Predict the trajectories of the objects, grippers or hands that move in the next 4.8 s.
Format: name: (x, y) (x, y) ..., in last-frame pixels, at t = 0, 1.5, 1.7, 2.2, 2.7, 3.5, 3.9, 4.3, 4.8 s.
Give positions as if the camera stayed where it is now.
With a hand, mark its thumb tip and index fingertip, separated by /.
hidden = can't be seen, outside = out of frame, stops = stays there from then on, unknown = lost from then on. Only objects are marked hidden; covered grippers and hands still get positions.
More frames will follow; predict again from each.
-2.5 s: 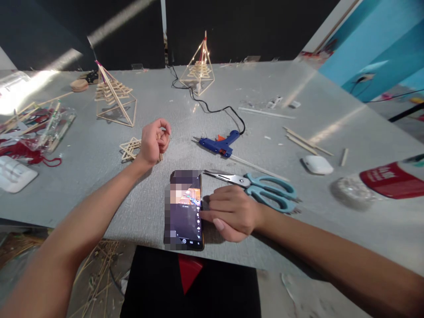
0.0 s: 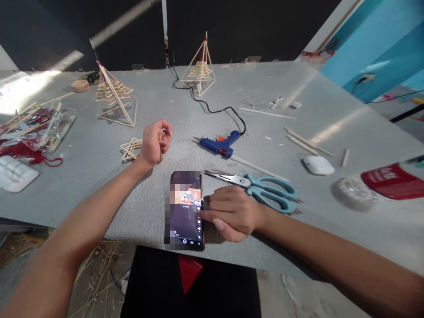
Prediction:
left hand: (167, 127)/(167, 136) (168, 129)/(166, 136) (167, 127)/(166, 137) (168, 126)/(166, 137) (167, 125)/(167, 136) (171, 132)/(169, 139) (169, 131)/(168, 138) (169, 134)/(170, 143) (168, 135)/(171, 143)
right hand: (214, 220)/(200, 220) (213, 223)/(196, 219) (208, 225)/(191, 218) (202, 202)/(190, 195) (205, 202)/(192, 194) (208, 210)/(202, 212) stops

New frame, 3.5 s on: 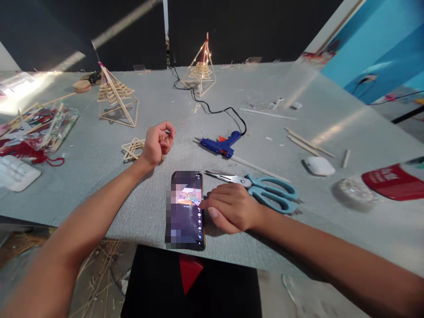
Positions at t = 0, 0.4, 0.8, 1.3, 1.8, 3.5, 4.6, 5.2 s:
right hand: (209, 209)/(202, 212) (209, 209)/(202, 211) (209, 210)/(203, 213) (208, 210)/(203, 213) (208, 211)/(202, 213) (253, 263)/(250, 263) (215, 234)/(230, 246) (213, 234)/(229, 246)

